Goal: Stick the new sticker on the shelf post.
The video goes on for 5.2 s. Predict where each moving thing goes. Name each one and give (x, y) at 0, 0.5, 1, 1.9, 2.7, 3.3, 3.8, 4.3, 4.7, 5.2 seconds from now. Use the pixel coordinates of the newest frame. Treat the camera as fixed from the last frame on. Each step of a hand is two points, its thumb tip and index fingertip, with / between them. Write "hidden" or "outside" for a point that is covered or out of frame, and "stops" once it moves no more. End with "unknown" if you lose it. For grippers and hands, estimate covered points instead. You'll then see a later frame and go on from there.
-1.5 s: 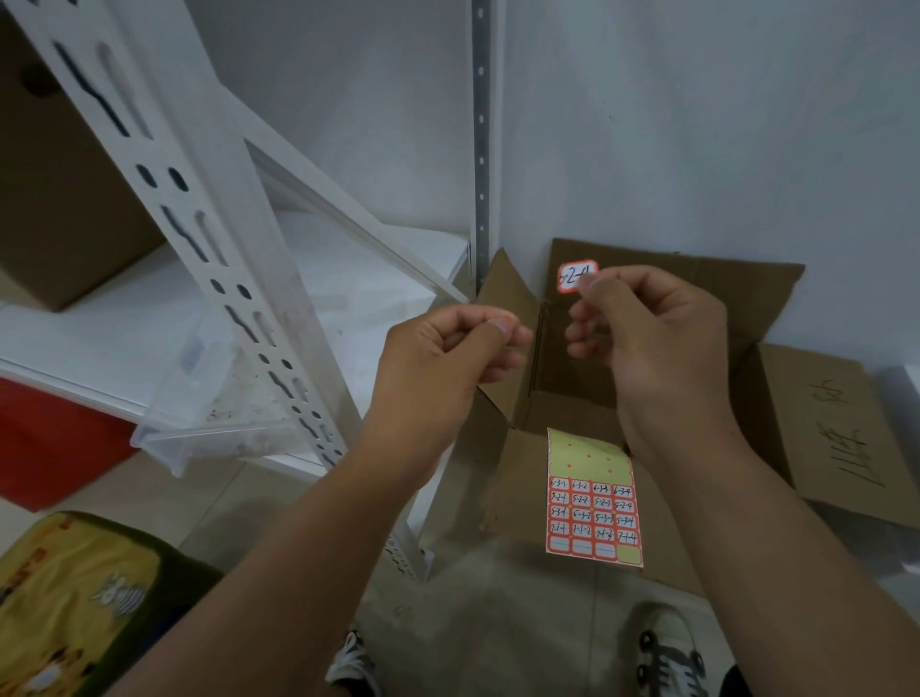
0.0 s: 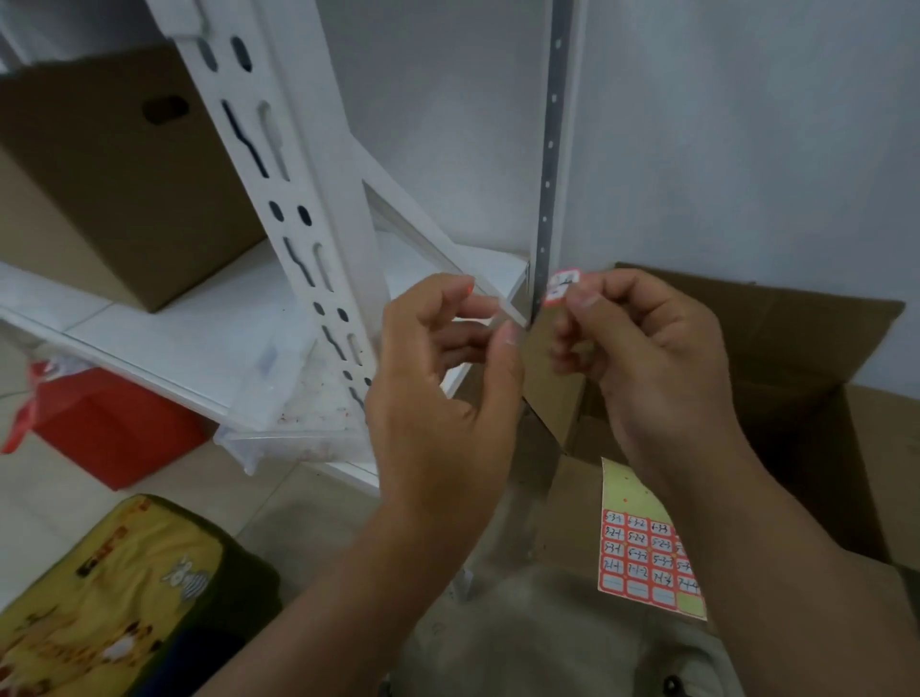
small white sticker with red border: (562, 286) (471, 307) (410, 332) (390, 326) (388, 319) (389, 318) (387, 317) stops
left hand: (506, 321)/(471, 283) (384, 308)/(246, 263) (391, 341)/(243, 267) (381, 326)/(252, 267) (382, 324)/(249, 264) (390, 324)/(250, 248) (394, 315)/(243, 245) (397, 317)/(257, 245) (396, 309)/(242, 237) (395, 311)/(237, 232)
right hand: (575, 290)/(557, 300) (484, 309)/(467, 318) (422, 333)/(410, 342) (403, 329)/(389, 341) (402, 324)/(388, 339) (400, 320)/(390, 332) (397, 319)/(392, 321) (418, 321)/(401, 325) (418, 321)/(397, 330) (419, 330)/(390, 326)

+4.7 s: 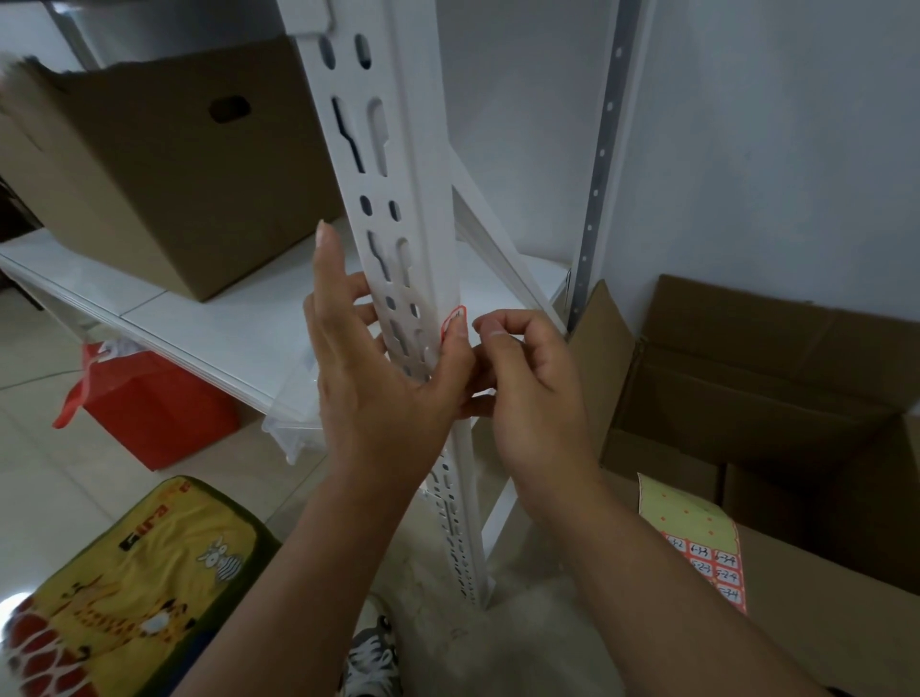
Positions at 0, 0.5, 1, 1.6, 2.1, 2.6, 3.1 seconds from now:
left hand: (465, 309)/(329, 231) (465, 310)/(326, 225) (459, 333)/(332, 230) (383, 310)/(340, 252) (485, 299)/(333, 220) (475, 299)/(331, 212) (472, 297)/(295, 191)
right hand: (484, 322)/(462, 330) (484, 330)/(456, 325) (477, 343)/(465, 299) (455, 356)/(445, 301) (556, 339)/(499, 322) (525, 355)/(486, 342) (526, 343)/(492, 333)

